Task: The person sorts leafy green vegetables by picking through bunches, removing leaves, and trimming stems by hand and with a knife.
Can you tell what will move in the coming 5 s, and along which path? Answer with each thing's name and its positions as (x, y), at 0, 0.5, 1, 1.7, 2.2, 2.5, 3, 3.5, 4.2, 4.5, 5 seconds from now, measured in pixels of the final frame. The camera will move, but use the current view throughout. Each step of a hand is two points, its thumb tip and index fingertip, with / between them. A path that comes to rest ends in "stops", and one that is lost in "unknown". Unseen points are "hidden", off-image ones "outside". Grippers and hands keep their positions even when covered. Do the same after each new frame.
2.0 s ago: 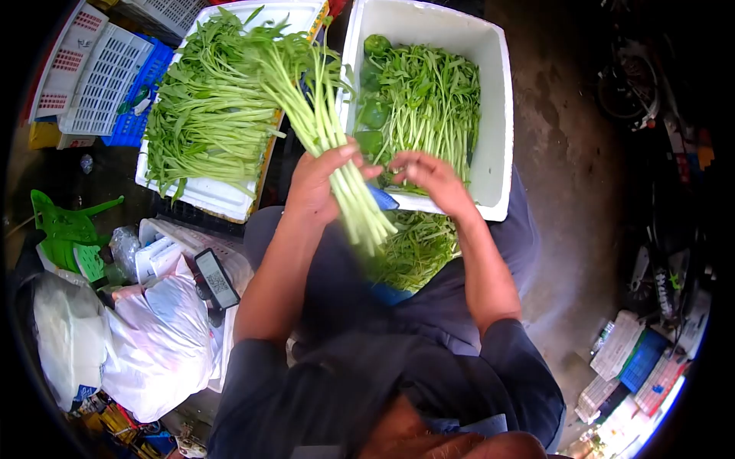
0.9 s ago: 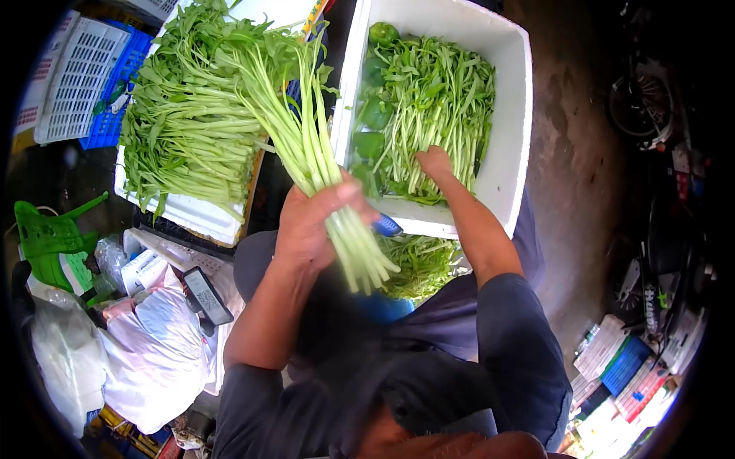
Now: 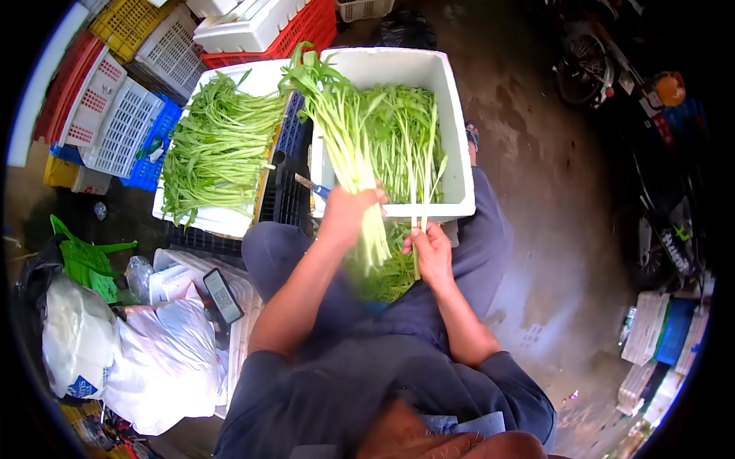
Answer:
large bunch of water spinach: (351, 158) (355, 175) (337, 177) (339, 180) (346, 186) (351, 187) (367, 185) (358, 202) (361, 197) (357, 198) (336, 200)
left hand: (380, 193)/(375, 183) (378, 204)/(378, 189) (363, 205)/(355, 194) (364, 211)/(356, 201) (370, 213)/(365, 199) (374, 216)/(369, 202) (384, 224)/(381, 204) (375, 223)/(373, 208) (378, 225)/(375, 205) (374, 226)/(371, 207) (349, 210)/(352, 201)
right hand: (413, 230)/(410, 230) (387, 261)/(385, 259) (394, 251)/(395, 242) (381, 258)/(386, 252) (377, 263)/(382, 255) (374, 266)/(381, 255) (398, 208)/(408, 187) (392, 247)/(392, 247) (376, 250)/(384, 220) (374, 248)/(383, 241) (395, 281)/(402, 282)

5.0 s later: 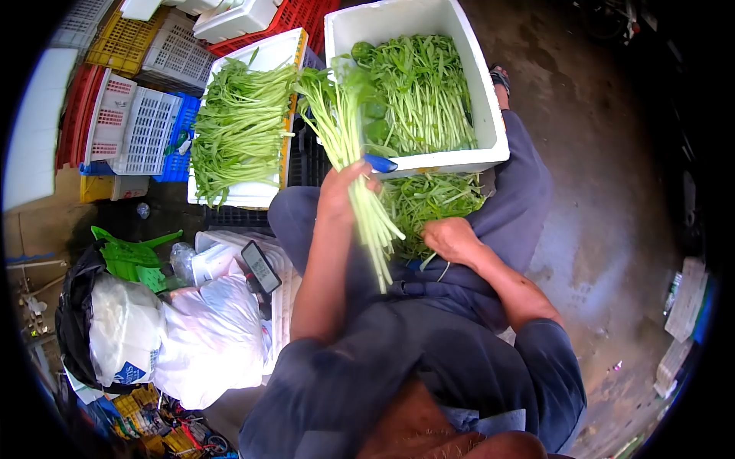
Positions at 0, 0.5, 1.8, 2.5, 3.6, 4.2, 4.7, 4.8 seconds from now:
large bunch of water spinach: (346, 155) (372, 149) (354, 142) (364, 135) (368, 151) (308, 196) (186, 232) (267, 246)
blue-handled knife: (370, 161) (370, 161) (370, 161) (370, 161) (370, 161) (370, 161) (338, 151) (359, 136)
left hand: (360, 163)/(364, 155) (384, 178)/(389, 165) (375, 150)/(373, 145) (392, 160)/(390, 147) (377, 175)/(383, 162) (280, 160)/(283, 148) (203, 238)/(209, 215) (290, 248)/(292, 238)
right hand: (425, 236)/(433, 237) (397, 171)/(393, 160) (410, 232)/(420, 205) (437, 202)/(440, 175) (380, 161)/(383, 144) (354, 203)/(363, 156) (348, 162)/(348, 146) (366, 148)/(369, 139)

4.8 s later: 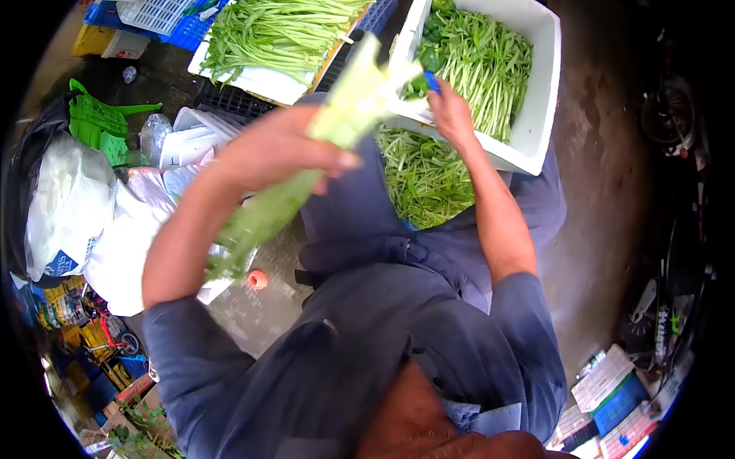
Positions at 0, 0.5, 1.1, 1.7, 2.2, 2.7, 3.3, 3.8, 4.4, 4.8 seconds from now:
large bunch of water spinach: (316, 149) (373, 216) (376, 225) (175, 107) (245, 46) (241, 53) (249, 59) (248, 50) (263, 52) (263, 52)
blue-handled knife: (430, 79) (450, 188) (445, 206) (470, 186) (464, 182) (448, 164) (437, 126) (399, 80) (403, 92) (403, 92)
left hand: (354, 165)/(350, 152) (424, 200)/(417, 198) (425, 208)/(416, 204) (251, 84)/(250, 69) (301, 56)/(308, 47) (294, 57)/(296, 50) (278, 83)/(253, 65) (264, 47)/(259, 52) (264, 48)/(253, 43) (439, 87)/(437, 78)
right hand: (431, 94)/(434, 88) (449, 206)/(452, 192) (448, 228)/(452, 220) (473, 204)/(469, 199) (467, 199)/(462, 199) (450, 178)/(447, 177) (434, 140)/(437, 137) (393, 88)/(406, 81) (475, 100)/(480, 103) (468, 88)/(476, 93)

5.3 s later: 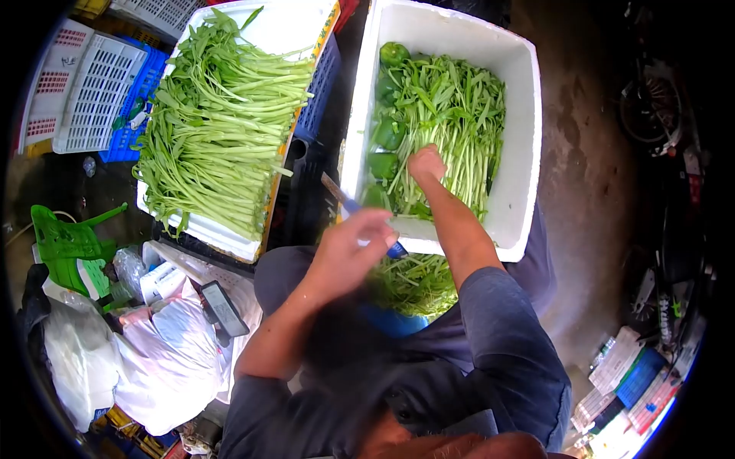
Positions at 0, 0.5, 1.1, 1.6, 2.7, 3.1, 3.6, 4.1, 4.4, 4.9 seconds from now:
small bunch of water spinach: hidden (476, 165) (492, 255) (470, 273) (429, 310) (402, 323) (386, 311) (408, 308) (399, 303) (412, 314)
water spinach stalk with curly tip: hidden hidden hidden (491, 270) (521, 269) stops
left hand: (389, 238)/(387, 217) (383, 238)/(382, 218) (456, 280)/(454, 266) (460, 287)/(453, 278) (424, 313)/(430, 307) (401, 330)/(408, 326) (380, 301)/(392, 301) (406, 308)/(418, 307) (398, 300)/(408, 291) (415, 332)/(419, 302)
right hand: (417, 155)/(432, 151) (473, 168)/(473, 162) (483, 255)/(487, 240) (469, 275)/(468, 261) (436, 331)/(444, 307) (410, 345)/(416, 325) (412, 353)/(410, 342) (412, 343)/(410, 326) (415, 353)/(408, 350) (425, 321)/(424, 313)

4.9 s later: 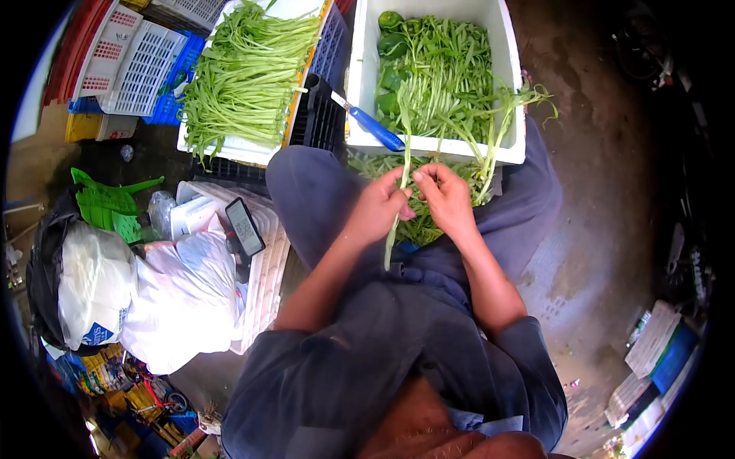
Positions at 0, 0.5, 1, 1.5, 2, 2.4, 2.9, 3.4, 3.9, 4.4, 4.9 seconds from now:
small bunch of water spinach: (405, 174) (413, 166) (417, 174) (405, 194) (364, 142) (367, 136) (392, 140) (400, 145) (390, 157) (394, 152) (384, 135)
left hand: (410, 191)/(412, 167) (409, 197)/(409, 171) (408, 199)/(415, 185) (391, 213)/(401, 206) (359, 158)/(378, 142) (379, 139)/(383, 137) (394, 138)/(401, 137) (409, 157)/(413, 157) (393, 147)/(400, 149) (392, 148)/(402, 145) (382, 129)/(391, 126)
right hand: (416, 177)/(418, 177) (418, 169)/(418, 174) (422, 173)/(427, 174) (441, 167)/(440, 168) (444, 148)/(435, 154) (421, 180)/(413, 177) (405, 206)/(392, 207) (418, 158)/(415, 155) (423, 191)/(423, 196) (418, 193)/(419, 188) (432, 247)/(425, 243)

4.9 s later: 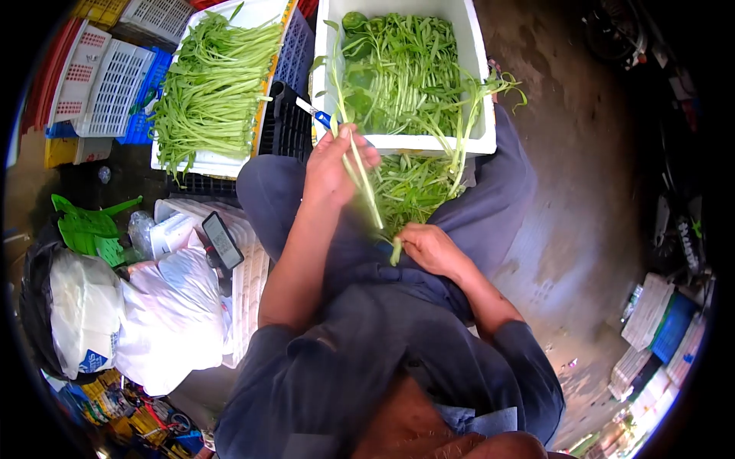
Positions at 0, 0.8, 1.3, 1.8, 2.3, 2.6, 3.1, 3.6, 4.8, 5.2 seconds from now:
small bunch of water spinach: (347, 138) (340, 139) (346, 145) (372, 151) (345, 137) (344, 130) (359, 136) (381, 159) stops
left hand: (344, 131)/(354, 127) (359, 142)/(359, 142) (358, 141)/(359, 137) (375, 154)/(381, 150) (349, 136)/(354, 137) (342, 120)/(352, 118) (379, 141)/(376, 139) (390, 154)/(389, 151) (388, 165)/(387, 155) (392, 164)/(388, 158)
right hand: (406, 245)/(399, 242) (451, 145)/(462, 152) (394, 217)/(403, 217) (380, 158)/(389, 130) (396, 211)/(402, 215) (434, 201)/(439, 188) (435, 186)/(431, 188) (389, 235)/(390, 236) (399, 167)/(396, 170) (401, 174)/(402, 178)

